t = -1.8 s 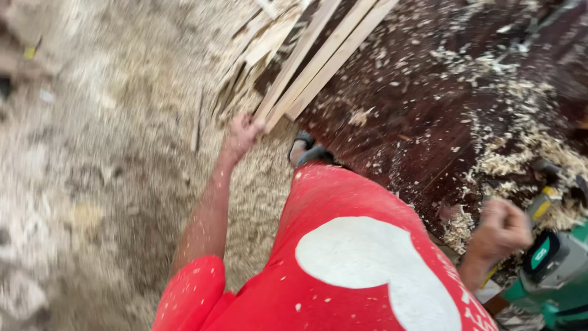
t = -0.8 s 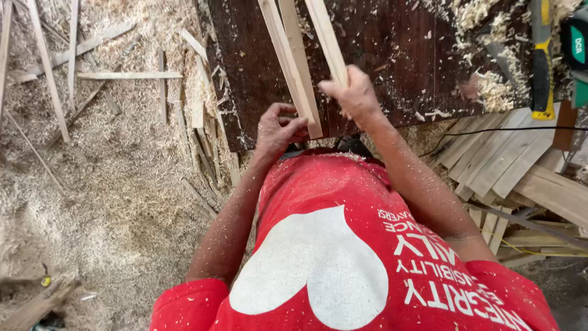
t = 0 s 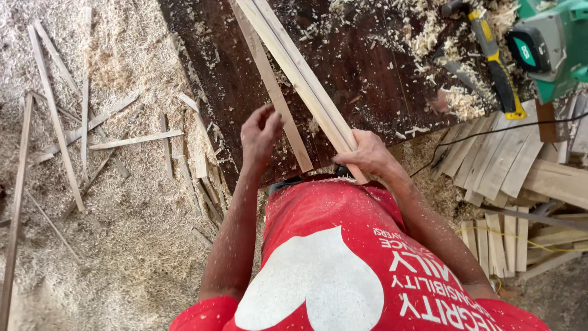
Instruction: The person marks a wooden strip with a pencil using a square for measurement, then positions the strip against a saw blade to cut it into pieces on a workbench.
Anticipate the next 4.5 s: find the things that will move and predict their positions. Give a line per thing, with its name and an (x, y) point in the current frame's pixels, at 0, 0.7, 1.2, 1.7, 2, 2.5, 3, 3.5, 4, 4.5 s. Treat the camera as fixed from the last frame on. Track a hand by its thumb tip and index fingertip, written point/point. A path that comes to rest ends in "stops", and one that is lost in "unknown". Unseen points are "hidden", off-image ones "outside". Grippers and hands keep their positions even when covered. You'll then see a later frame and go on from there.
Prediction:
bundle of long pale wooden strips: (280, 51) (267, 6) outside outside outside outside (290, 25) (261, 76) (239, 91) (252, 109)
left hand: (276, 117)/(271, 107) (290, 52)/(305, 27) (290, 111)/(278, 94) (280, 104)/(281, 95) (293, 111)/(292, 104) (285, 96)/(281, 87) (281, 15)/(309, 14) (250, 72)/(261, 76) (249, 124)/(235, 103) (224, 100)/(227, 78)
right hand: (335, 161)/(343, 144) (370, 165)/(376, 148) (341, 130)/(349, 106) (338, 123)/(350, 102) (321, 116)/(334, 93) (370, 143)/(376, 129) (409, 204)/(413, 192) (411, 162)/(423, 152) (380, 146)/(395, 133) (405, 149)/(409, 134)

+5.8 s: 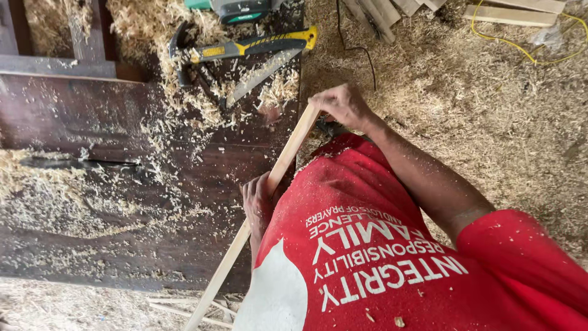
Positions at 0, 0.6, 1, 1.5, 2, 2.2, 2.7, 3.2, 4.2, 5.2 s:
bundle of long pale wooden strips: (252, 219) (240, 224) (240, 229) (237, 237) (239, 235) (240, 235) (239, 237) (228, 242) (228, 237) (225, 236)
yellow and black claw hammer: (243, 48) (243, 48) (243, 48) (243, 48) (243, 48) (243, 48) (243, 48) (243, 48) (243, 48) (253, 10)
left hand: (280, 185)/(267, 172) (268, 183)/(259, 172) (268, 184)/(259, 171) (274, 184)/(266, 172) (268, 193)/(259, 181) (268, 197)/(259, 185) (270, 193)/(260, 184) (265, 194)/(255, 179) (249, 226)/(229, 214) (264, 181)/(247, 178)
right hand: (317, 99)/(315, 101) (302, 102)/(303, 104) (303, 102)/(302, 102) (323, 94)/(303, 95) (339, 84)/(320, 85) (354, 89)/(338, 89) (301, 137)/(287, 129) (301, 111)/(299, 112) (309, 80)/(310, 78) (303, 16)/(314, 8)

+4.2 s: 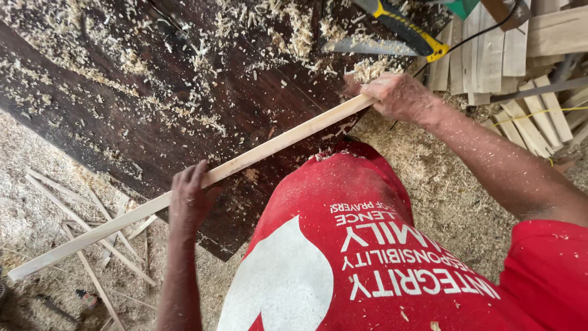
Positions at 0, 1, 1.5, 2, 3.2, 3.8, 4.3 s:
bundle of long pale wooden strips: (195, 186) (197, 183) (204, 180) (222, 172) (220, 181) (224, 178) (219, 179)
metal try square with black handle: (354, 46) (354, 46) (367, 44) (381, 41) (325, 119) (327, 120) (325, 124)
yellow and black claw hammer: (384, 13) (381, 6) outside (399, 6) stops
left hand: (219, 188)/(207, 164) (270, 154)/(260, 141) (269, 150)/(258, 138) (273, 150)/(262, 139) (275, 138)/(248, 120) (290, 126)/(281, 122) (292, 123)/(285, 125)
right hand: (367, 97)/(367, 96) (400, 44)/(411, 45) outside (386, 45)/(399, 39) (320, 133)/(326, 111) (317, 138)/(325, 115) (317, 142)/(325, 117)

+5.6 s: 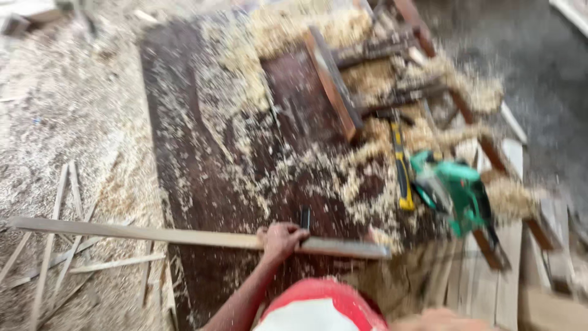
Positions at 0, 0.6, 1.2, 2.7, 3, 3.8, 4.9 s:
bundle of long pale wooden strips: (202, 238) (202, 249) (220, 259) (240, 262) (249, 268) (250, 268) (236, 267)
metal try square with black handle: (329, 246) (327, 250) (325, 260) (343, 267) (335, 266) stops
white marker pen: hidden (339, 219) (315, 243) (387, 226) (392, 242) (403, 280) (355, 276)
left hand: (309, 234)/(303, 235) (308, 242)/(302, 243) (315, 252)/(305, 244) (314, 255)/(301, 238) (306, 265)/(297, 245) (307, 266)/(298, 249) (313, 266)/(307, 251)
right hand: outside (345, 227)/(340, 224) (318, 248)/(323, 244) (395, 209)/(388, 217) (394, 267)/(394, 266) (399, 284)/(395, 281) (341, 274)/(337, 273)

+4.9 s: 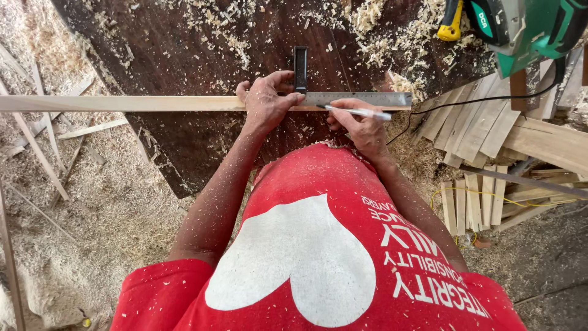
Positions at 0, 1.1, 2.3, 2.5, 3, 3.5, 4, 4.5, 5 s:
bundle of long pale wooden strips: (198, 103) (200, 102) (199, 99) (198, 102) (208, 82) (201, 86) (167, 31) outside (121, 0)
metal try square with black handle: (335, 98) (336, 99) (336, 97) (336, 98) outside outside stops
white marker pen: (356, 111) (361, 117) (370, 87) (361, 89) (363, 88) (365, 87) outside outside outside
left hand: (302, 97)/(295, 76) (305, 98)/(298, 76) (309, 94)/(300, 72) (313, 96)/(301, 69) (307, 95)/(316, 74) (305, 95)/(309, 77) (270, 4)/outside outside outside
right hand: (339, 109)/(334, 107) (335, 109)/(340, 113) (366, 83)/(368, 84) (354, 98)/(365, 95) outside (372, 105)/(380, 87) outside outside outside

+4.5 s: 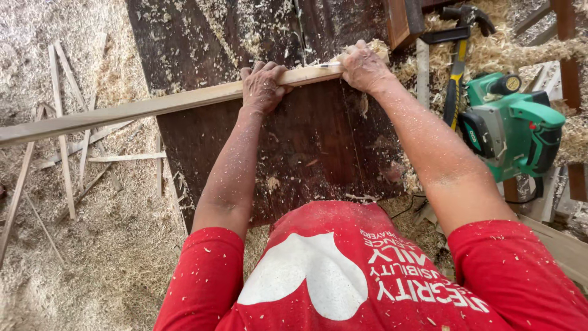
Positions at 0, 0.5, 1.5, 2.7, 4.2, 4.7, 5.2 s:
bundle of long pale wooden strips: (184, 100) (176, 101) (197, 94) (261, 88) (171, 94) (184, 101) (203, 94)
white marker pen: (331, 63) (334, 70) (501, 86) (438, 92) stops
left hand: (291, 90)/(286, 72) (251, 94)/(239, 79) (261, 91)/(251, 78) (274, 97)/(261, 83) (232, 91)/(222, 67) (248, 92)/(238, 73) (251, 88)/(242, 68)
right hand: (345, 71)/(345, 63) (348, 72)/(346, 65) (495, 91)/(497, 95) (456, 208)/(452, 205) (386, 204)/(387, 208) (342, 59)/(340, 60) (339, 45)/(339, 53)

